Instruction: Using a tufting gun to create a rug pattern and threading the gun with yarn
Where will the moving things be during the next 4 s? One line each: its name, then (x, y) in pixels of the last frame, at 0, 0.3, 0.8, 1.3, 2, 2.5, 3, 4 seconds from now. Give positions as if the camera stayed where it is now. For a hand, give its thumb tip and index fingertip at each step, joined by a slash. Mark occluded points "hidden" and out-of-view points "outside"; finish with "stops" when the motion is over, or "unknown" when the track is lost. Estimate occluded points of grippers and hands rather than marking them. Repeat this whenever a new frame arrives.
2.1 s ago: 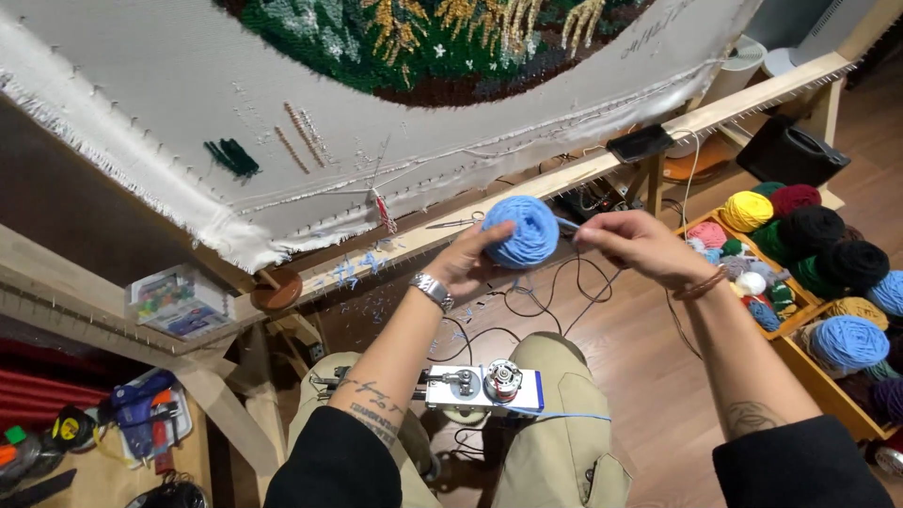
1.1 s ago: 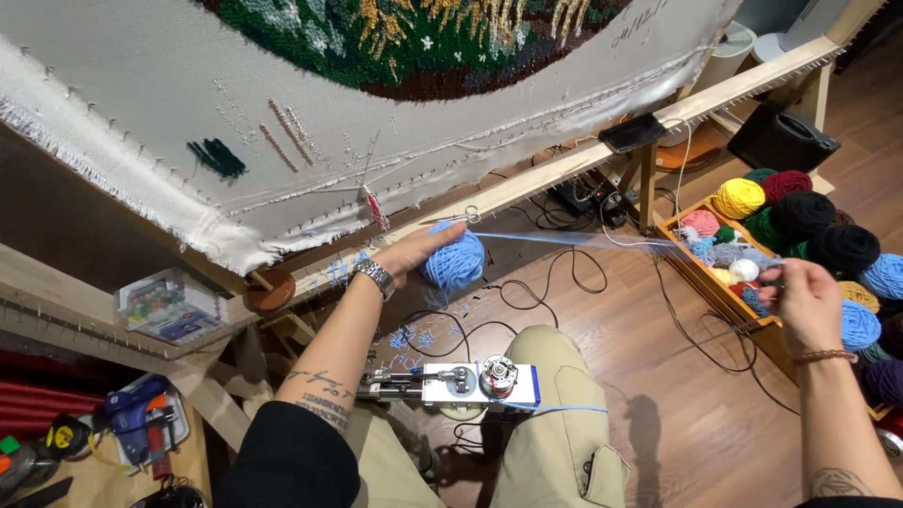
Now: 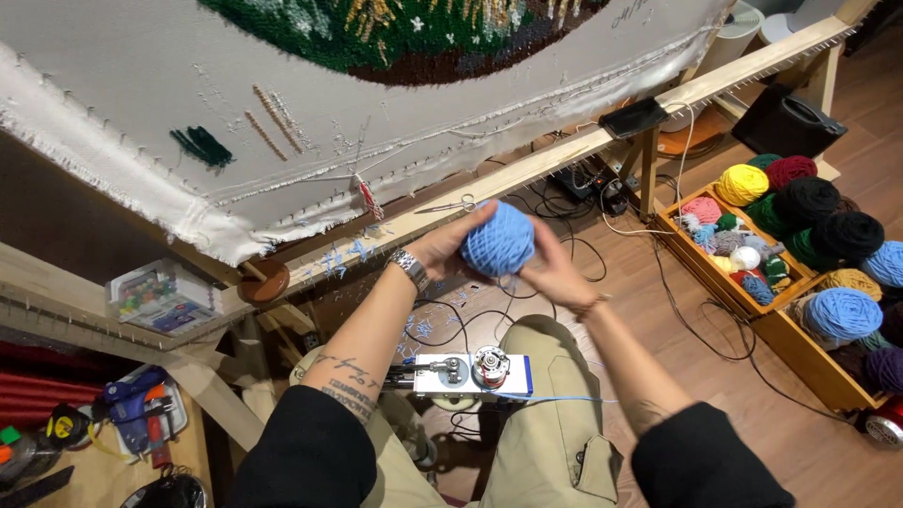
light blue yarn ball: (498, 240) (473, 254) (433, 223) (499, 301) stops
left hand: (501, 202)/(508, 225) (482, 225)/(483, 234) (437, 201)/(434, 203) (506, 296)/(511, 287) (560, 268)/(553, 273) (444, 284)/(432, 285) (544, 172)/(540, 185) (492, 219)/(490, 226)
right hand: (508, 269)/(520, 218) (506, 249)/(503, 258) (618, 238)/(601, 258) (617, 228)/(597, 254) (621, 185)/(617, 191) unknown

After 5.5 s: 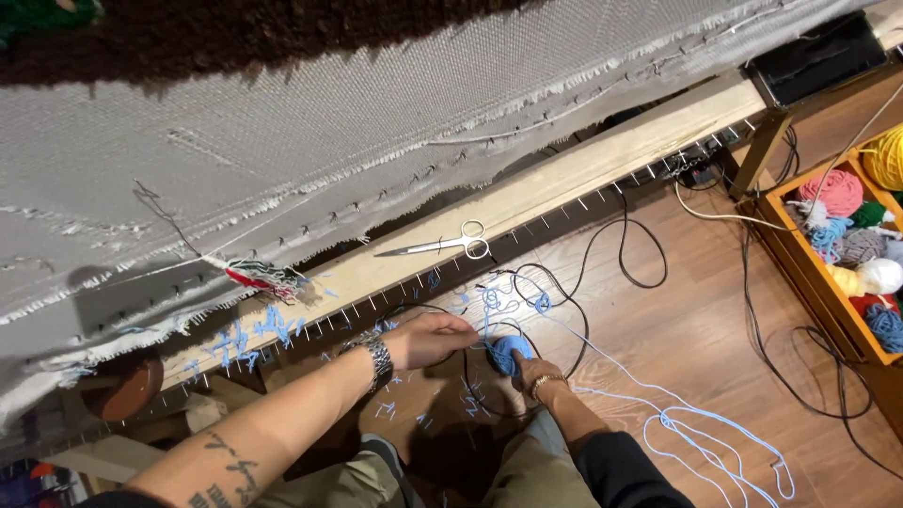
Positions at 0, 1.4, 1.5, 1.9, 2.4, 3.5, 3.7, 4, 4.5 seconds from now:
light blue yarn ball: (509, 354) (571, 475) outside hidden hidden hidden hidden hidden hidden
left hand: (477, 338)/(476, 331) (525, 360)/(499, 289) (533, 371)/(505, 287) (488, 392)/(514, 298) (364, 429)/(346, 284) outside/(175, 298) unknown
right hand: (518, 377)/(512, 350) (546, 337)/(534, 317) (546, 348)/(534, 318) (519, 441)/(566, 309) (639, 386)/(614, 391) (894, 417)/(889, 428) (790, 428)/(792, 424) (650, 446)/(657, 389) outside/(507, 473)

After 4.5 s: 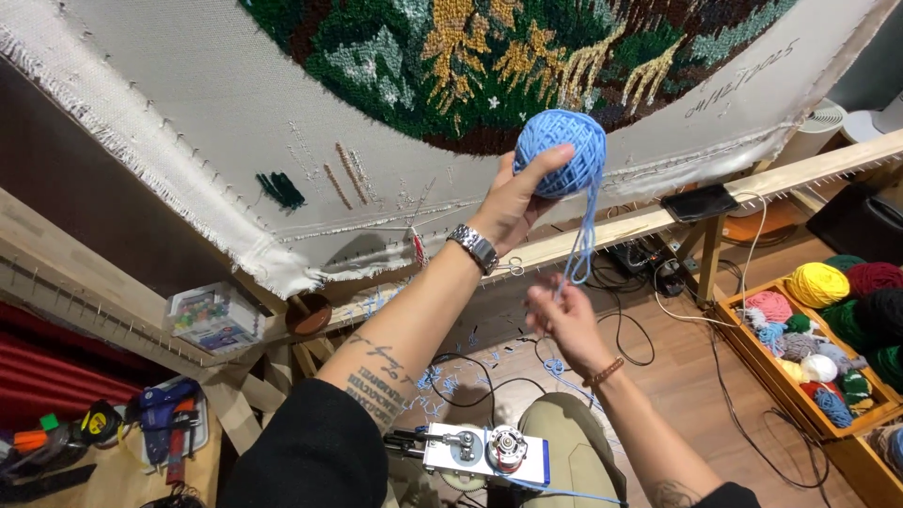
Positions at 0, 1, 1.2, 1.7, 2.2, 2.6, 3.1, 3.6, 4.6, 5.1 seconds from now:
light blue yarn ball: (560, 152) (472, 228) (464, 210) (536, 253) (456, 231) (472, 262) (465, 247) (499, 272) (451, 257) (424, 247)
left hand: (571, 151)/(544, 148) (468, 229)/(465, 205) (460, 204)/(468, 201) (529, 236)/(535, 222) (456, 219)/(456, 216) (467, 268)/(470, 238) (459, 251)/(472, 240) (490, 239)/(516, 243) (448, 254)/(458, 235) (422, 240)/(426, 227)
right hand: (531, 293)/(532, 283) (795, 350)/(767, 362) (806, 366)/(782, 376) (550, 300)/(593, 233) (598, 288)/(583, 305) (699, 288)/(679, 290) (747, 305)/(741, 307) (566, 278)/(546, 243) (704, 257)/(707, 269) (871, 347)/(854, 345)

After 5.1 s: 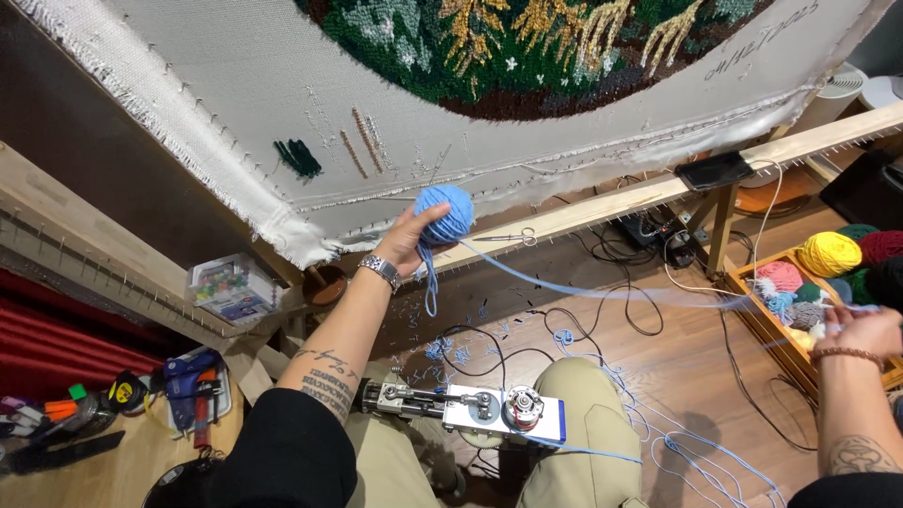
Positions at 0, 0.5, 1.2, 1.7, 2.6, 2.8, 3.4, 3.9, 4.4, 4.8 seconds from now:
light blue yarn ball: (444, 214) (489, 210) (502, 219) (459, 219) (536, 218) (515, 217) (455, 190) (468, 193) (533, 204) (491, 210)
left hand: (444, 206)/(445, 195) (484, 189)/(511, 195) (509, 210)/(508, 202) (458, 211)/(466, 202) (532, 217)/(532, 190) (514, 216)/(511, 190) (448, 187)/(453, 168) (470, 183)/(475, 182) (532, 195)/(538, 199) (495, 205)/(483, 192)
right hand: (889, 311)/(871, 310) (733, 266)/(747, 267) (650, 209)/(640, 213) (829, 286)/(825, 284) (545, 261)/(538, 241) (611, 239)/(596, 246) (869, 336)/(869, 343) (809, 314)/(828, 322) (551, 249)/(541, 248) (658, 255)/(644, 261)

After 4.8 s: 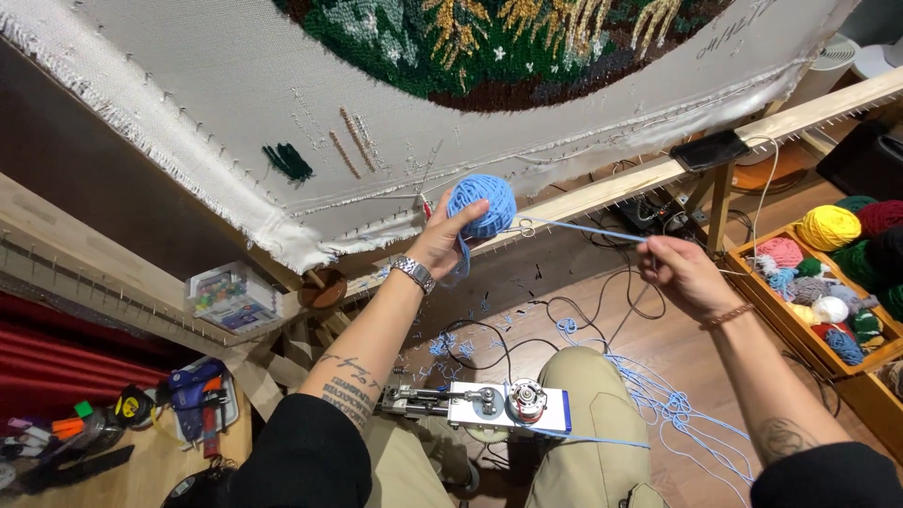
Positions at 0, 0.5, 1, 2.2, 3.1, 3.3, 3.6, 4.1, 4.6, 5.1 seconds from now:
light blue yarn ball: (481, 206) (472, 197) (454, 201) (511, 204) (477, 204) (477, 200) (488, 217) (460, 198) (447, 191) (512, 199)
left hand: (484, 201)/(473, 188) (462, 191)/(470, 183) (438, 189)/(462, 192) (516, 199)/(518, 200) (475, 200)/(471, 196) (469, 199)/(487, 192) (474, 223)/(478, 192) (448, 196)/(465, 186) (442, 186)/(450, 178) (512, 194)/(516, 202)
right hand: (653, 242)/(640, 248) (752, 257)/(749, 262) (861, 350)/(850, 342) (509, 260)/(505, 243) (643, 186)/(638, 203) (672, 201)/(675, 218) (765, 192)/(766, 207) (863, 256)/(852, 276) (791, 284)/(794, 296) (517, 259)/(513, 236)

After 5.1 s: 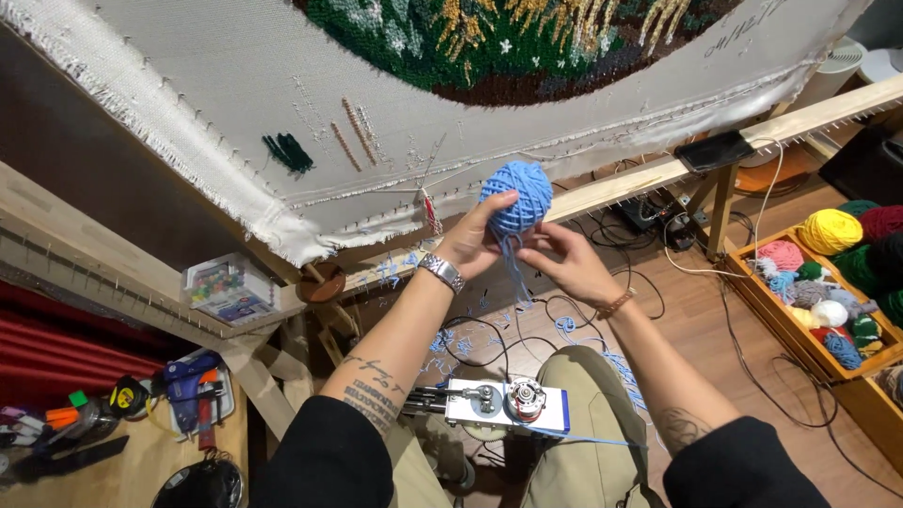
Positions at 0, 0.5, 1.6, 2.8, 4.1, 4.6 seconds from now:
light blue yarn ball: (516, 198) (497, 235) (439, 234) (487, 236) (443, 221) (438, 199)
left hand: (517, 193)/(520, 201) (498, 237)/(500, 218) (442, 250)/(453, 205) (482, 226)/(494, 221) (444, 217)/(432, 197) (433, 189)/(438, 181)
right hand: (520, 258)/(517, 235) (618, 198)/(611, 198) (874, 348)/(867, 341) (553, 218)/(549, 237) (743, 240)/(745, 262) (702, 302)/(731, 342)

